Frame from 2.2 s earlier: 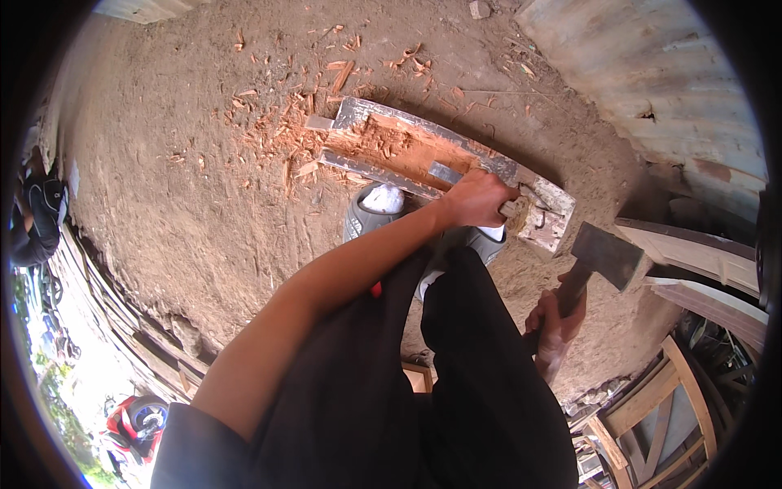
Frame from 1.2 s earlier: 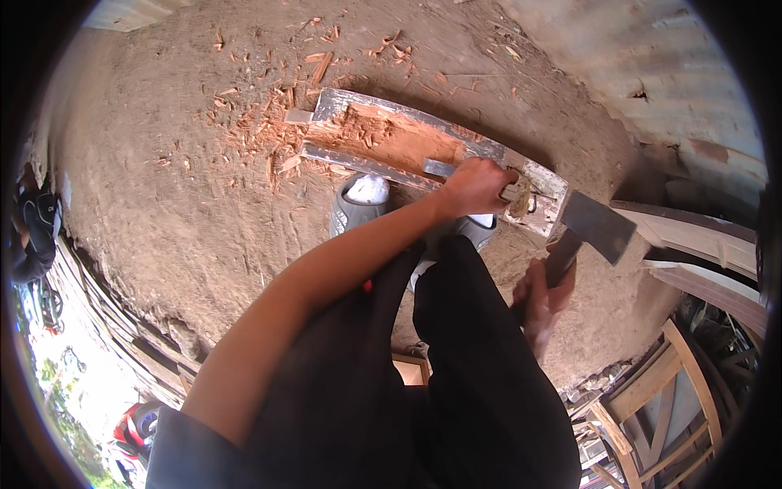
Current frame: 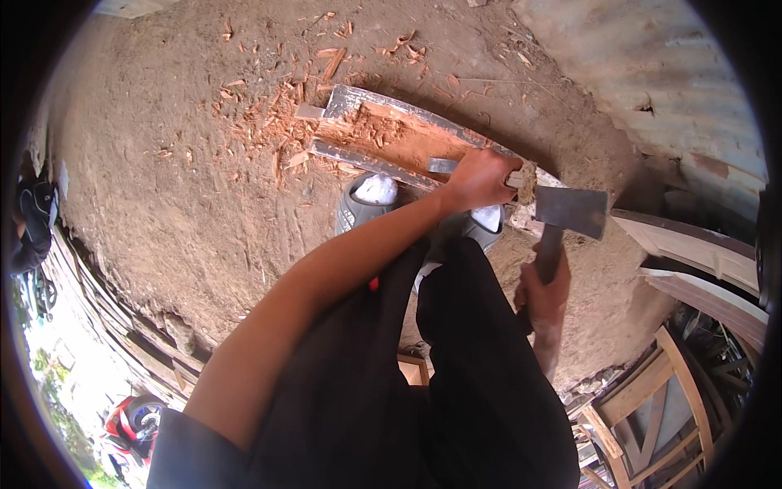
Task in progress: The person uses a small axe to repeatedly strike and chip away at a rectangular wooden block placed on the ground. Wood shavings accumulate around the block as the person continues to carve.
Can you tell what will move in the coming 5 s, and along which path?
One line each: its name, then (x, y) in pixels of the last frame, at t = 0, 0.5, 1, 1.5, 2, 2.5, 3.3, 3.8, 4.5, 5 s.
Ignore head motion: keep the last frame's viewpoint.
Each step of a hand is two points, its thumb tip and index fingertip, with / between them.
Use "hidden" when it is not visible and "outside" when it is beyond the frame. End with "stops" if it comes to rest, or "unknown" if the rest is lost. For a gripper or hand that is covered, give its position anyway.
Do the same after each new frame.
small axe with dark handle: (553, 233) (585, 240) (570, 252) (539, 234) (582, 259) (575, 256) (535, 249) (557, 260) (560, 253) (567, 248)
flat chisel with frayed wooden handle: (481, 176) (483, 184) (479, 181) (462, 175) (480, 193) (475, 189) (468, 186) (481, 203) (486, 196) (483, 194)
left hand: (509, 189)/(512, 174) (508, 199)/(511, 185) (500, 196)/(508, 183) (491, 198)/(496, 182) (497, 218)/(508, 202) (498, 211)/(504, 196) (488, 209)/(492, 195) (498, 227)/(509, 214) (506, 221)/(504, 208) (505, 216)/(502, 206)
right hand: (534, 265)/(547, 247) (541, 255)/(554, 243) (535, 273)/(548, 256) (514, 273)/(522, 255) (551, 286)/(561, 270) (544, 287)/(554, 270) (513, 284)/(521, 265) (530, 289)/(539, 273) (532, 284)/(544, 266) (541, 283)/(548, 265)

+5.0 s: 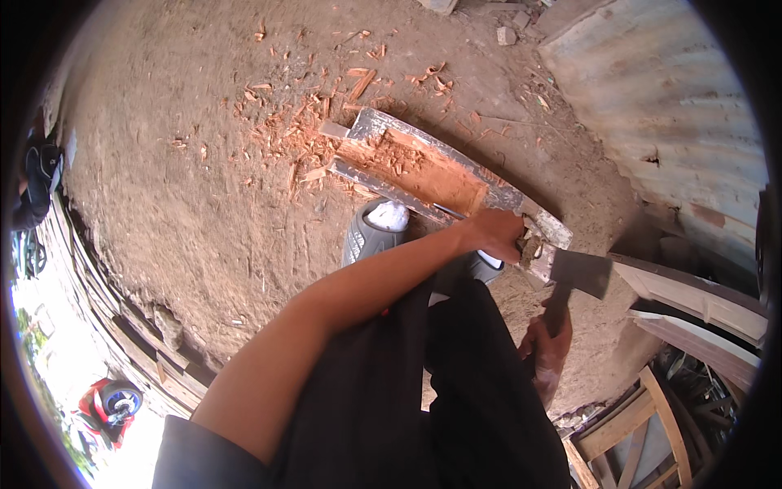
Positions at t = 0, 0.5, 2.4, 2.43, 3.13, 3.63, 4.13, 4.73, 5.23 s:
small axe with dark handle: (565, 290) (579, 313) (564, 307) (567, 306) (505, 284) (521, 282) (563, 300) (524, 273) (533, 274)
flat chisel with frayed wooden handle: (490, 231) (491, 231) (483, 237) (483, 237) (479, 222) (460, 214) (464, 218) (459, 206) (463, 210)
left hand: (508, 254)/(506, 244) (507, 259)/(505, 248) (504, 264)/(517, 248) (503, 265)/(517, 249) (502, 239)/(510, 224) (490, 238)/(495, 225) (479, 237)/(495, 222) (480, 219)/(486, 207) (482, 225)/(489, 214)
right hand: (536, 321)/(545, 304) (538, 322)/(550, 310) (530, 337)/(540, 318) (531, 336)/(542, 317) (486, 321)/(499, 305) (501, 313)/(512, 297) (525, 326)/(540, 306) (497, 299)/(510, 284) (501, 288)/(518, 272)

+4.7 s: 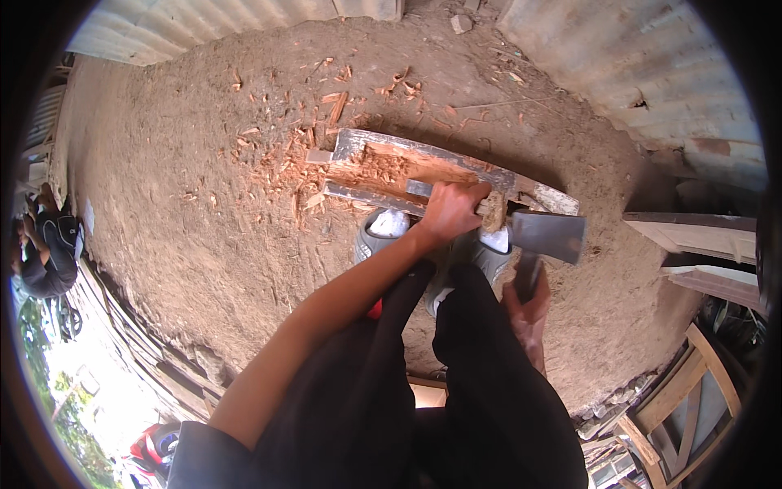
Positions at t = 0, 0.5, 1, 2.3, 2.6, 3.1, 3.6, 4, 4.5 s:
small axe with dark handle: (533, 252) (540, 251) (525, 246) (574, 267) (543, 253) (533, 251) (518, 247) (543, 250) (533, 243)
flat chisel with frayed wooden handle: (455, 200) (459, 203) (440, 206) (462, 198) (459, 203) (445, 200) (434, 198) (438, 205) (435, 198)
left hand: (478, 208)/(481, 195) (481, 214)/(486, 201) (467, 217)/(474, 200) (485, 214)/(487, 200) (485, 220)/(489, 207) (472, 219)/(475, 207) (466, 215)/(465, 200) (469, 224)/(473, 205) (459, 216)/(463, 195)
right hand: (510, 283)/(521, 266) (511, 272)/(525, 252) (509, 273)/(519, 257) (539, 257)/(545, 262) (521, 252)/(533, 246) (508, 255)/(516, 249) (491, 260)/(499, 265) (517, 261)/(522, 270) (507, 255)/(512, 266)

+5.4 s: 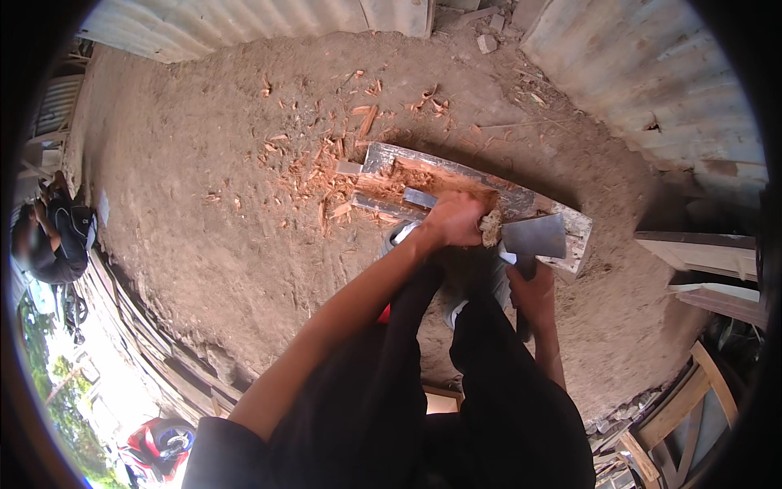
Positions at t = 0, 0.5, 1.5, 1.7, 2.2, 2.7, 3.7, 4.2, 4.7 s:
small axe with dark handle: (529, 251) (535, 246) (546, 257) (553, 256) (556, 251) (574, 268) (574, 265) (562, 258) (579, 261)
flat chisel with frayed wooden handle: (452, 213) (443, 211) (457, 218) (457, 214) (456, 210) (486, 223) (489, 224) (482, 218) (477, 212)
left hand: (478, 232)/(479, 218) (467, 234)/(470, 219) (486, 244)/(487, 222) (484, 235)/(483, 220) (488, 231)/(486, 217) (516, 243)/(513, 229) (516, 241)/(514, 227) (507, 233)/(506, 222) (502, 224)/(500, 212)
right hand: (516, 264)/(522, 266) (514, 257)/(517, 266) (522, 269)/(526, 278) (529, 267)/(532, 272) (530, 260)/(532, 268) (547, 278)/(547, 285) (548, 274)/(549, 280) (539, 269)/(543, 275) (549, 265)/(548, 273)

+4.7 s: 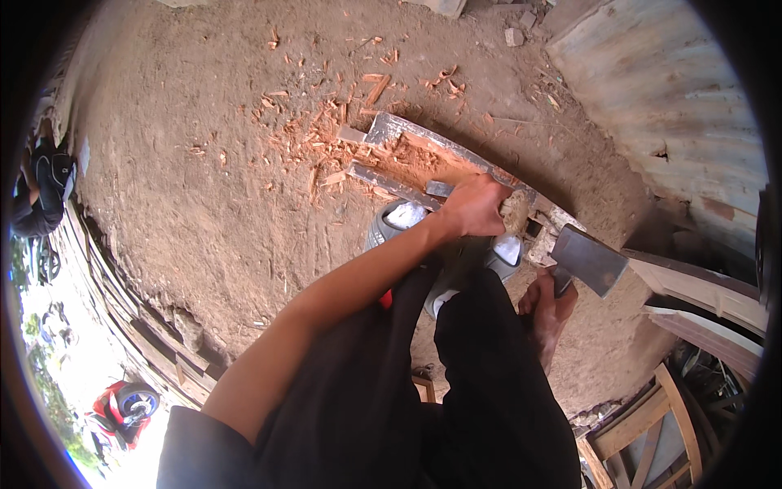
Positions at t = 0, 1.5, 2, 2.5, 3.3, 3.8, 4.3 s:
small axe with dark handle: (573, 268) (538, 256) (570, 267) (564, 273) (533, 257) (568, 253) (545, 256)
flat chisel with frayed wooden handle: (475, 202) (469, 208) (468, 208) (459, 209) (453, 203) (452, 201) (449, 197)
left hand: (499, 218)/(499, 205) (494, 228)/(496, 215) (491, 229)/(493, 217) (487, 231)/(489, 220) (481, 226)/(485, 211) (477, 221)/(480, 209) (485, 216)/(484, 201)
right hand: (543, 267)/(540, 274) (516, 260)/(515, 267) (539, 264)/(533, 270) (538, 278)/(539, 283) (517, 263)/(517, 269) (532, 256)/(529, 261) (515, 264)/(516, 269)

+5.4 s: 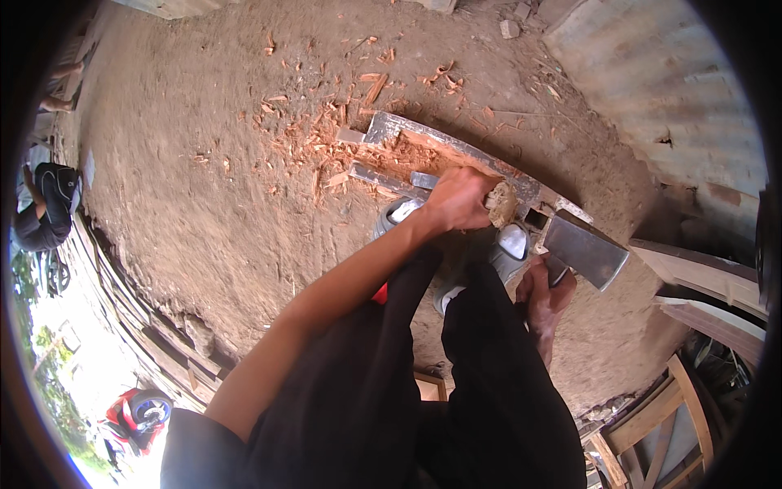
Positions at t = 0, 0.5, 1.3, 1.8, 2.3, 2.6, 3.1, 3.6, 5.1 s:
small axe with dark handle: (569, 258) (532, 245) (559, 243) (526, 235) (557, 246) (531, 237) (556, 251) (544, 234) (519, 240)
flat chisel with frayed wooden handle: (459, 193) (457, 195) (453, 193) (445, 189) (453, 191) (449, 188) (454, 190) (445, 188) (438, 190)
left hand: (484, 209)/(494, 189) (483, 214)/(500, 188) (478, 212)/(488, 195) (474, 206)/(476, 191) (486, 209)/(484, 194) (480, 205)/(479, 190) (480, 211)/(481, 197) (463, 205)/(474, 184) (465, 212)/(473, 187)
right hand: (534, 257)/(534, 263) (518, 246)/(521, 253) (520, 249)/(521, 250) (517, 237)/(519, 241) (523, 248)/(522, 257) (512, 241)/(512, 247) (524, 244)/(521, 249) (518, 237)/(523, 237) (509, 240)/(514, 238)

